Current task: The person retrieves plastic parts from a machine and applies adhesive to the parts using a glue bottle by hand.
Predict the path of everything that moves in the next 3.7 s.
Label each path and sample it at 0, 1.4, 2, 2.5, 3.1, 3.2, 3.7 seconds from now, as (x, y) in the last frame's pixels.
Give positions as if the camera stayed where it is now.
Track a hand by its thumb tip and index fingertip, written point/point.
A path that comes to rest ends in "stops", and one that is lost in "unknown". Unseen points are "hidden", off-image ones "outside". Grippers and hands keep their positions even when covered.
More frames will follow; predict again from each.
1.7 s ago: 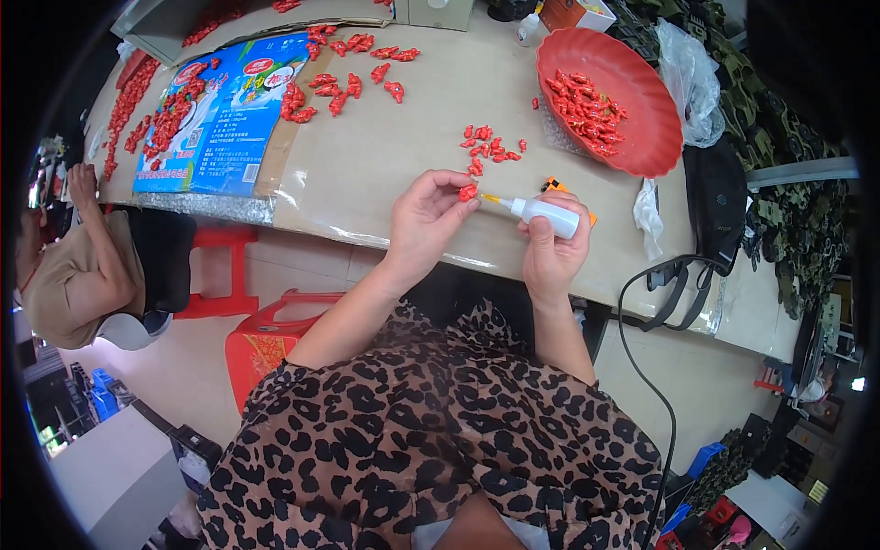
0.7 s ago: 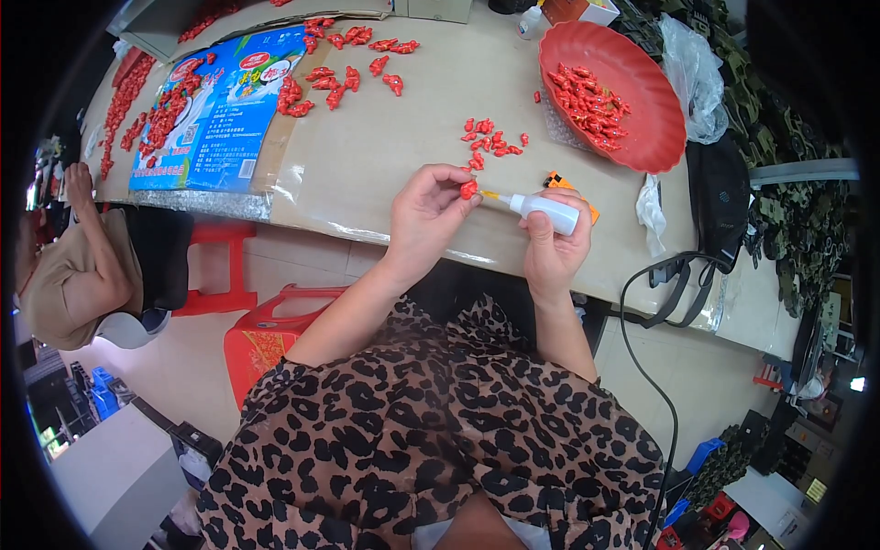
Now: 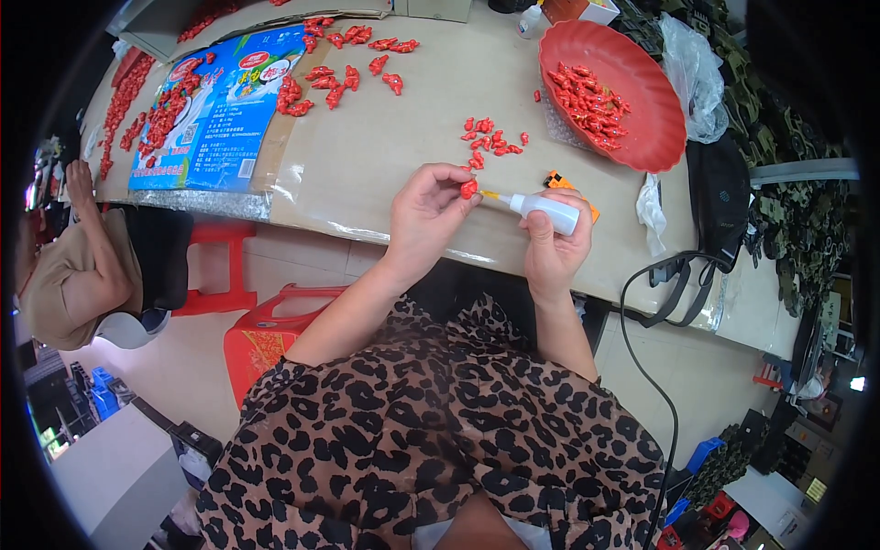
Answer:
white glue bottle with yellow nozzle: (546, 210) (548, 210) (549, 207) (561, 200) (556, 200) (554, 201) (549, 201)
right hand: (537, 213)/(552, 199) (535, 212)/(551, 201) (538, 208)/(555, 197) (565, 201)/(561, 189) (557, 197)/(557, 188) (553, 199)/(556, 189) (544, 200)/(550, 191)

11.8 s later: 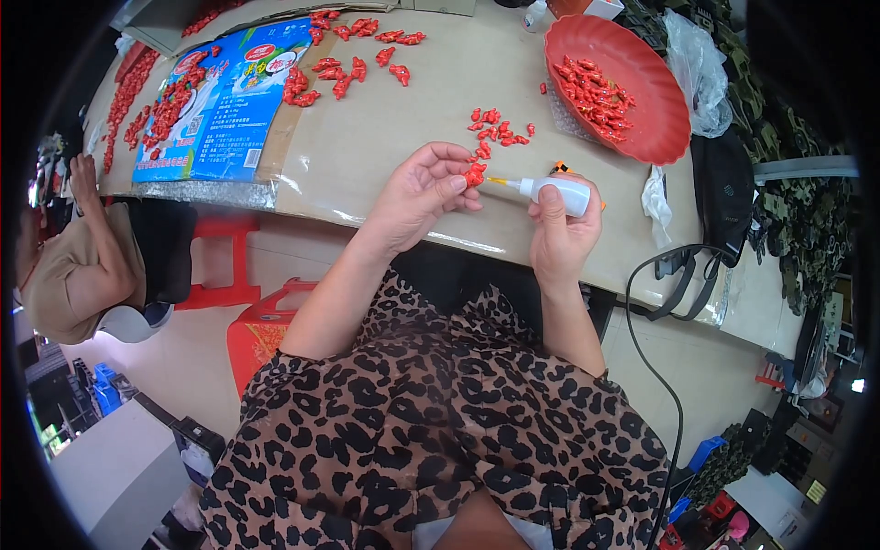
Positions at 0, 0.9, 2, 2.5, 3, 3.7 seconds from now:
white glue bottle with yellow nozzle: (557, 194) (555, 180) (551, 169) (547, 167) (520, 163) (522, 166)
red plastic figurine body: hidden (468, 170) (447, 180) stops
right hand: (549, 188)/(558, 181) (562, 183)/(558, 165) (552, 174)/(559, 147) (518, 162)/(525, 150) (497, 166)/(513, 153) (500, 168)/(513, 151)

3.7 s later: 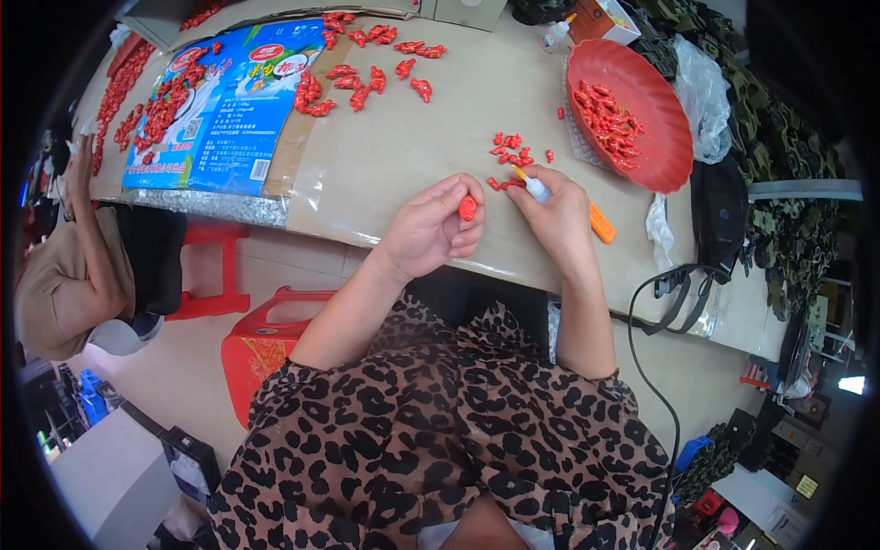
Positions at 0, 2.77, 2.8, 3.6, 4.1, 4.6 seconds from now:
white glue bottle with yellow nozzle: (538, 190) (562, 239) (563, 239) (559, 238) (558, 242) (556, 252)
red plastic figurine body: (467, 208) (511, 228) stops
small red plastic piece: (503, 186) (521, 233) (522, 233) (523, 228) (522, 231) (522, 239)
left hand: (462, 184)/(478, 203) (501, 209)/(510, 214) (501, 209)/(511, 214) (501, 219)/(520, 209) (499, 222)/(519, 209) (504, 231)/(523, 213)
right hand: (517, 191)/(529, 174) (529, 234)/(528, 229) (529, 234)/(528, 228) (528, 229)/(526, 227) (525, 234)/(525, 230) (521, 245)/(526, 236)

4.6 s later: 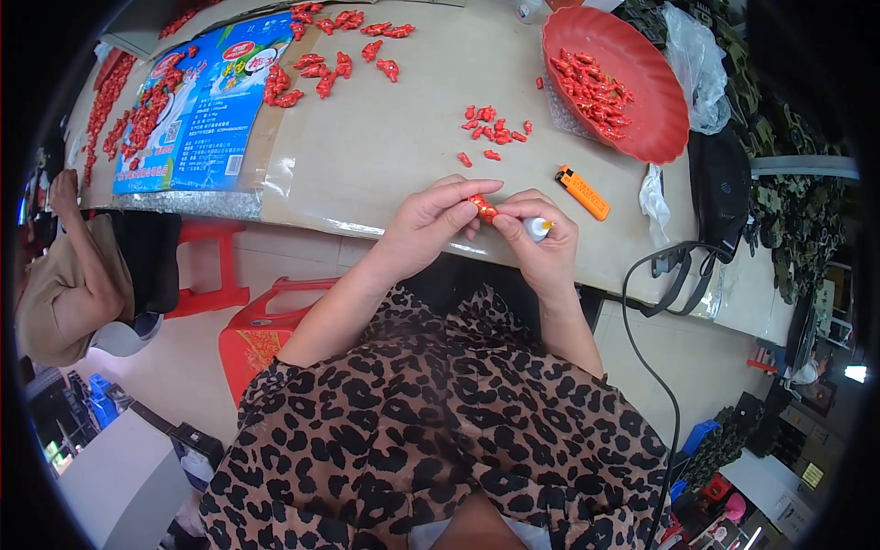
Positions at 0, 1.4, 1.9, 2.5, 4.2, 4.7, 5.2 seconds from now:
left hand: (477, 208)/(498, 188) (477, 222)/(484, 207) (478, 219)/(487, 204) (485, 211)/(490, 212) stops

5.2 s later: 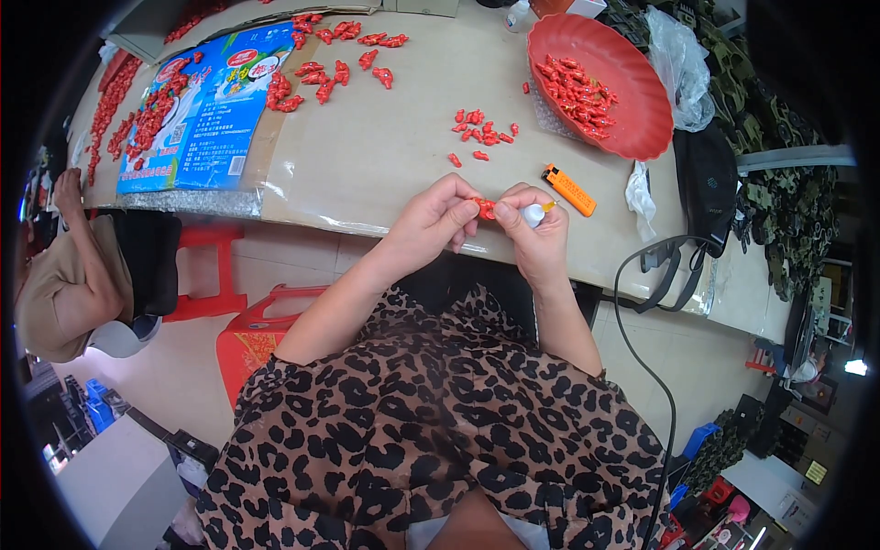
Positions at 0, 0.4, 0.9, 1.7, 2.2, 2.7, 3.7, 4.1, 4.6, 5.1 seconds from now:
red plastic figurine body: (483, 208) (485, 208) (480, 202) (483, 207) (481, 208) (481, 207) (469, 179) (494, 145) (530, 115) (561, 89)
small red plastic piece: (492, 210) (495, 208) (498, 205) (494, 207) (491, 211) (490, 210) (482, 176) (515, 144) (545, 116) hidden

